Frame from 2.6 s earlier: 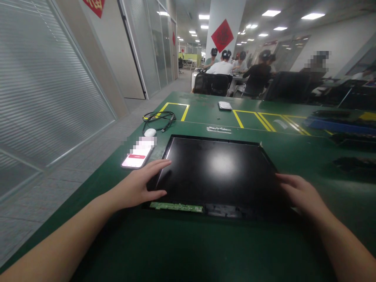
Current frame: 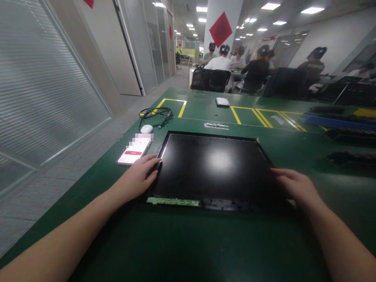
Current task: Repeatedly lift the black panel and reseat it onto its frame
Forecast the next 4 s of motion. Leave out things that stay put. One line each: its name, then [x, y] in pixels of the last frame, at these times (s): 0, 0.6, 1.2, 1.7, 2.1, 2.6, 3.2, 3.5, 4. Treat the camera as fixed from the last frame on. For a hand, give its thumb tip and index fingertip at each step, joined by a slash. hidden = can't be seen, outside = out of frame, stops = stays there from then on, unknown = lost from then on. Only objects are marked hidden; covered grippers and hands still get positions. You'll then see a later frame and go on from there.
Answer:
black flat panel: [215, 166] [214, 162] [213, 161] [213, 162] [210, 162] [208, 162] [207, 162] [205, 160] [207, 159]
left hand: [159, 170]/[162, 161] [158, 163]/[159, 150] [156, 164]/[156, 155] [156, 164]/[155, 155] [161, 169]/[157, 151] [160, 170]/[156, 150] [160, 167]/[158, 146] [159, 163]/[154, 144] [158, 161]/[153, 143]
right hand: [278, 178]/[271, 171] [277, 178]/[271, 171] [278, 177]/[271, 171] [277, 176]/[270, 171] [275, 177]/[267, 171] [274, 177]/[266, 171] [273, 177]/[265, 171] [272, 174]/[267, 166] [271, 171]/[266, 167]

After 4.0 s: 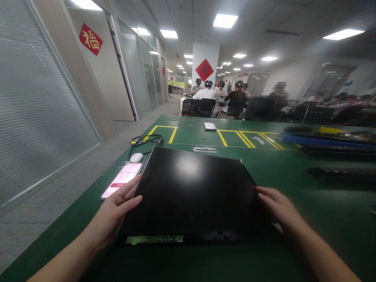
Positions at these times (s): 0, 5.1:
black flat panel: [194, 187] [277, 168]
left hand: [145, 195]/[142, 174] [158, 198]/[163, 189]
right hand: [259, 193]/[255, 189] [294, 189]/[300, 184]

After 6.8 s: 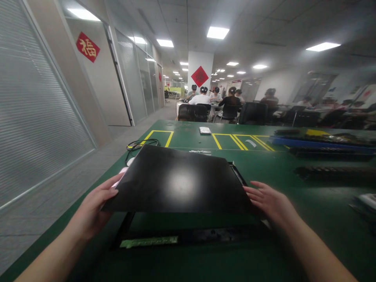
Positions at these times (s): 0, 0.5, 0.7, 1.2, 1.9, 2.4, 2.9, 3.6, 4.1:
black flat panel: [182, 179] [186, 180] [184, 180] [185, 184] [189, 186] [191, 188] stops
left hand: [123, 187]/[129, 175] [126, 193]/[135, 172] [124, 191]/[131, 173] [131, 180]/[137, 176] [143, 192]/[145, 180] [147, 195]/[146, 182] stops
right hand: [256, 189]/[252, 183] [256, 188]/[256, 185] [250, 189]/[250, 185] [250, 190]/[250, 187] [250, 191]/[251, 189] [253, 191]/[252, 191] stops

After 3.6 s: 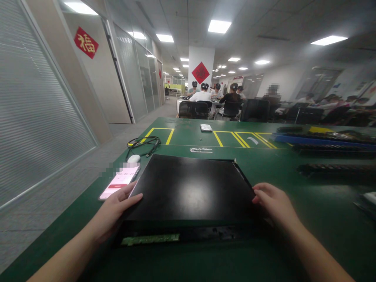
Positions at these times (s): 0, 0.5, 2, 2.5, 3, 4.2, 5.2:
right hand: [255, 190]/[252, 191] [256, 191]/[254, 191] [250, 196]/[247, 198] [251, 195]/[248, 197] [256, 191]/[252, 193] stops

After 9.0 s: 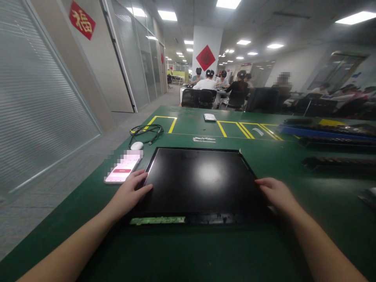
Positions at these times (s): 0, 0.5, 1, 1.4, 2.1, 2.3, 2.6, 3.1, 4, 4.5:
left hand: [152, 183]/[151, 175] [152, 184]/[151, 176] [152, 185]/[150, 175] [152, 186]/[150, 175] [153, 186]/[151, 175] [153, 187]/[150, 176] [153, 189]/[153, 176] [150, 205]/[159, 184] [149, 210]/[162, 194] [149, 210]/[163, 194]

